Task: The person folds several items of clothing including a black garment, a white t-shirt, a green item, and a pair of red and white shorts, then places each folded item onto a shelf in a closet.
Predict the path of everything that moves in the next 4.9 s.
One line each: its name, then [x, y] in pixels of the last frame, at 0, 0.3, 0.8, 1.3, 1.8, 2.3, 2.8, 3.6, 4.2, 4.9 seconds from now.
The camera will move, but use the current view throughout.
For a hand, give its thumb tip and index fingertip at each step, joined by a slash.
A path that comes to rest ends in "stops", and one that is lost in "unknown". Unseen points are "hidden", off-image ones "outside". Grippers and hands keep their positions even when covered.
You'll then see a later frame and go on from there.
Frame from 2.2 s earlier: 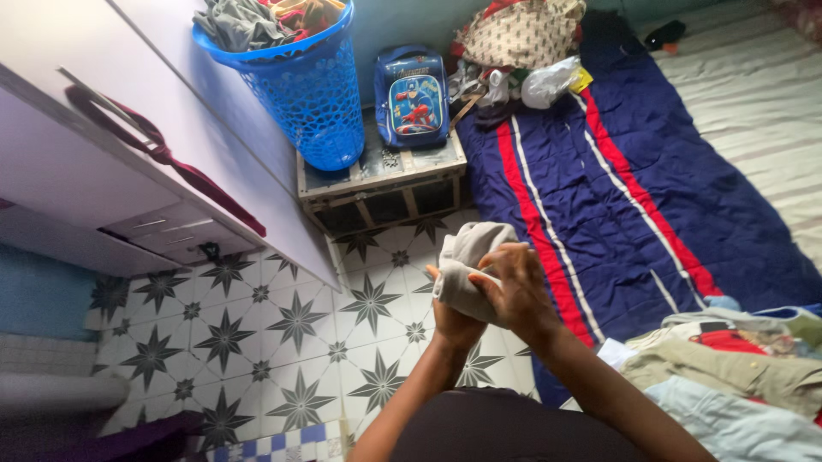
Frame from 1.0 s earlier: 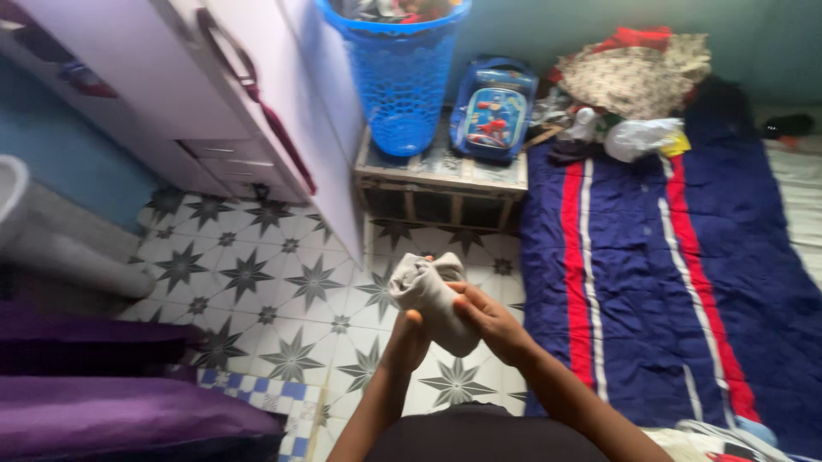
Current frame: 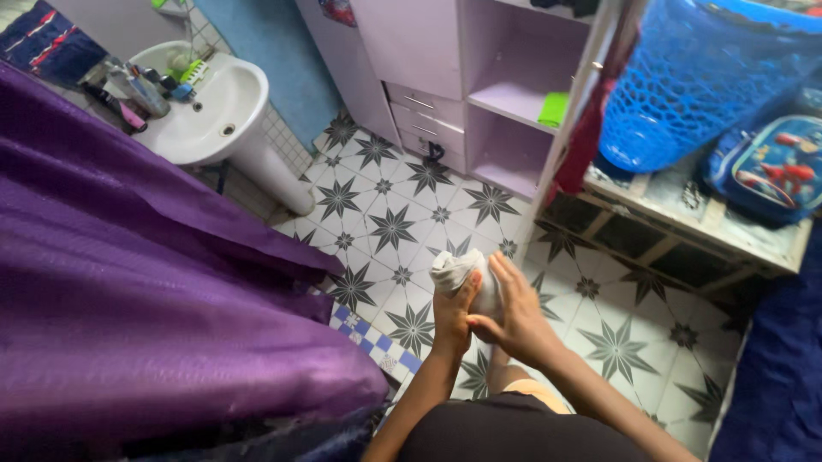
grey folded garment: [467, 280] [455, 239] [447, 170] [459, 136] [508, 109] [501, 133] [514, 126] [514, 126] hidden hidden
left hand: [474, 277]/[470, 265] [456, 221]/[457, 212] [442, 148]/[445, 148] [436, 122]/[432, 141] [423, 105]/[426, 117] [421, 109]/[424, 121] [442, 108]/[449, 120] [531, 205]/[543, 215] [631, 421]/[643, 436] outside
right hand: [473, 318]/[497, 259] [462, 260]/[472, 221] [464, 175]/[459, 176] [466, 133]/[465, 147] [506, 109]/[518, 118] [503, 125]/[512, 135] [487, 151]/[493, 152] [540, 219]/[544, 209] [627, 442]/[646, 429] outside

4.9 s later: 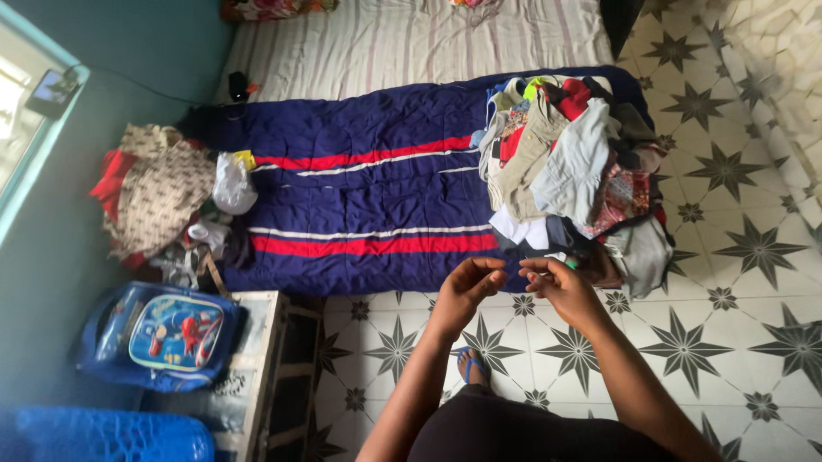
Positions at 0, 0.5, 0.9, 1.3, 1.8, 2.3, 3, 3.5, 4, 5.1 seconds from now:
pale blue shorts: [574, 167] [574, 167] [584, 132] [579, 129] [565, 105] [504, 142] [404, 186] [389, 198] [386, 170] [378, 129]
left hand: [497, 275]/[500, 265] [498, 213]/[499, 207] [502, 176]/[497, 176] [528, 162]/[522, 160] [563, 189]/[512, 143] [447, 195]/[439, 180] [349, 214]/[345, 185] [341, 210]/[340, 219] [358, 191]/[345, 193] [383, 131]/[359, 144]
right hand: [531, 278]/[523, 264] [532, 212]/[537, 199] [544, 195]/[558, 168] [556, 151]/[555, 150] [554, 79]/[546, 74] [492, 87]/[480, 82] [460, 172]/[428, 156] [406, 154]/[406, 166] [407, 159]/[408, 149] [408, 166]/[380, 144]

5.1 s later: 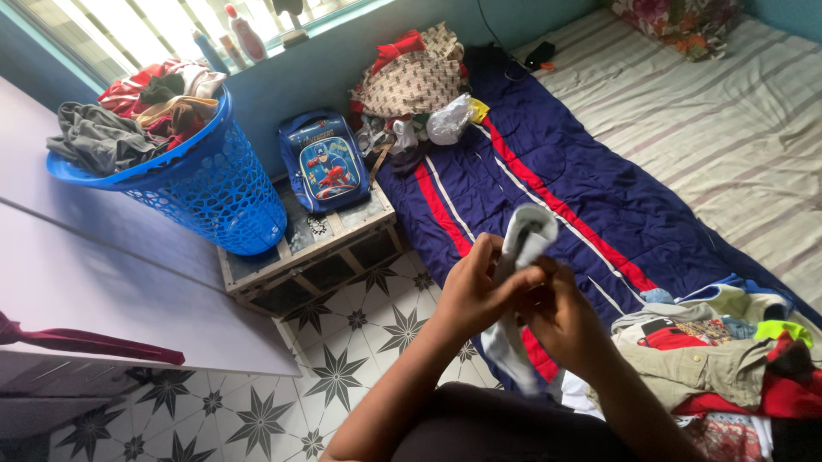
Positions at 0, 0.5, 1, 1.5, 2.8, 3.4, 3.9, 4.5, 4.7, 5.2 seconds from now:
pale blue shorts: [518, 276] [524, 298] [564, 309] [595, 305] [620, 328] [614, 317] [618, 333] [589, 312] [601, 325] [635, 311]
left hand: [533, 272]/[509, 254] [521, 286]/[520, 261] [510, 322]/[508, 306] [475, 293]/[475, 275] [514, 293]/[533, 260] [551, 247]/[561, 211] [544, 276]/[557, 284] [544, 284]/[556, 279] [537, 302]/[550, 294] [542, 333]/[541, 262]
right hand: [526, 307]/[529, 267] [527, 283]/[537, 264] [573, 262]/[583, 257] [686, 291]/[687, 286] [729, 315]/[720, 293] [702, 329]/[698, 312] [702, 316]/[699, 299] [649, 328]/[647, 307] [662, 308]/[656, 295] [714, 284]/[702, 266]

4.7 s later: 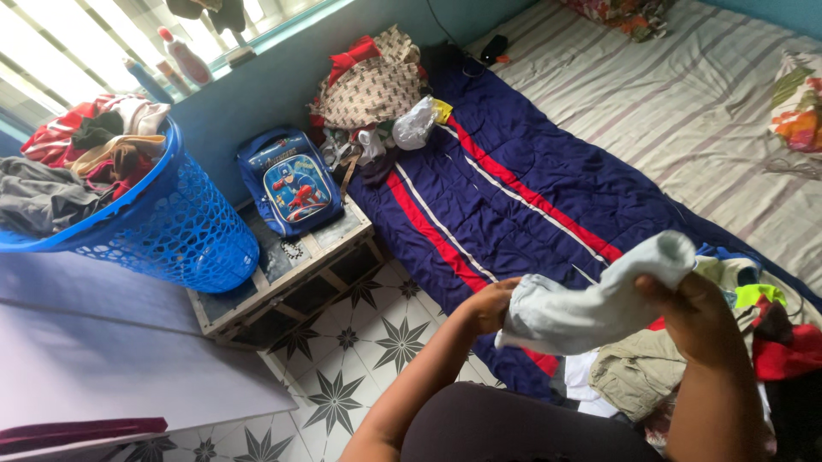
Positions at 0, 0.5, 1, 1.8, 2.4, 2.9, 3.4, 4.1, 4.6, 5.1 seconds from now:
pale blue shorts: [591, 308] [622, 292] [630, 289] [532, 338] [518, 250] [464, 280] [452, 270] [472, 259] [489, 263] [473, 310]
left hand: [526, 292]/[537, 283] [536, 326]/[524, 254] [541, 335]/[538, 318] [535, 316]/[546, 299] [465, 260]/[487, 273] [454, 263]/[483, 258] [435, 258]/[469, 247] [437, 251]/[475, 231] [460, 261]/[486, 245] [420, 335]/[473, 289]
right hand: [646, 285]/[639, 272] [694, 256]/[680, 240] [703, 250]/[694, 231] [550, 321]/[544, 296] [519, 241]/[538, 229] [452, 308]/[451, 298] [442, 321]/[445, 287] [472, 281]/[473, 263] [496, 315]/[495, 275] [498, 312]/[481, 304]

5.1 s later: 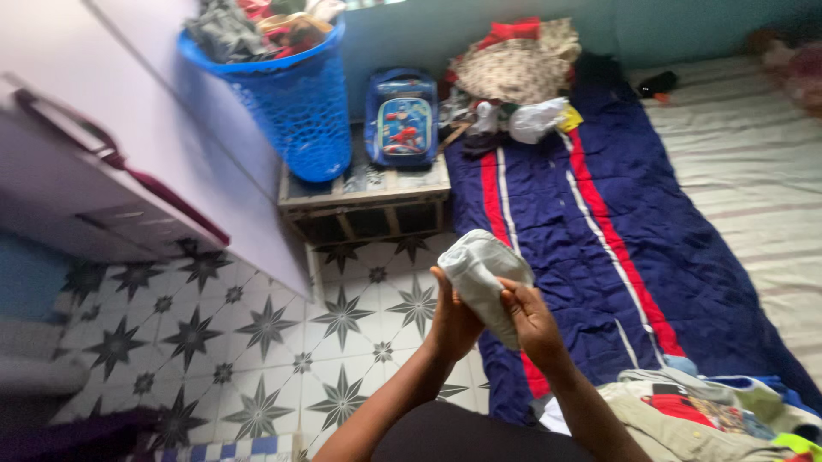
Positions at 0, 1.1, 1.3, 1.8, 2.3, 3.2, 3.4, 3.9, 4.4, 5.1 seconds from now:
pale blue shorts: [485, 280] [40, 394] outside outside outside [157, 180] [171, 183] [170, 183] [170, 183] hidden
left hand: [430, 274]/[495, 265] [139, 369]/[179, 342] [113, 354]/[137, 335] [48, 313]/[62, 306] [19, 281]/[16, 280] [38, 264]/[55, 262] [31, 269]/[49, 270] [51, 266]/[69, 263] [73, 255]/[102, 255] [135, 316]/[160, 314]
right hand: [505, 293]/[494, 281] [180, 384]/[178, 347] [145, 380]/[133, 343] [112, 333]/[126, 312] [86, 305]/[110, 296] [196, 202]/[219, 203] [208, 196]/[228, 198] [214, 210]/[220, 214] [136, 250]/[146, 252] [159, 294]/[175, 281]

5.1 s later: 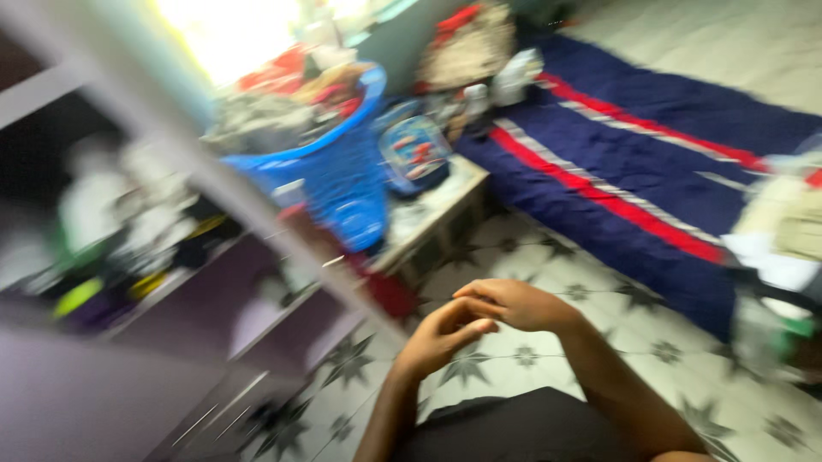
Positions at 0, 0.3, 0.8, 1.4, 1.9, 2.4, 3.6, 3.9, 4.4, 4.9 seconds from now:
khaki shorts: [796, 218] [796, 218] [796, 218] [796, 218] outside outside [769, 175] [737, 187] [720, 209] outside
left hand: [485, 326]/[492, 317] [584, 320]/[591, 311] [742, 300]/[743, 298] [764, 205]/[763, 208] [742, 172]/[737, 175] outside [807, 122]/[805, 106] [699, 140]/[685, 133] [628, 174]/[613, 173] [761, 165]/[729, 157]
right hand: [470, 306]/[459, 298] [601, 311]/[589, 294] [746, 320]/[733, 306] [737, 270]/[761, 261] [725, 271]/[748, 257] outside outside/[815, 161] [804, 154]/[793, 153] [804, 215]/[782, 187] outside

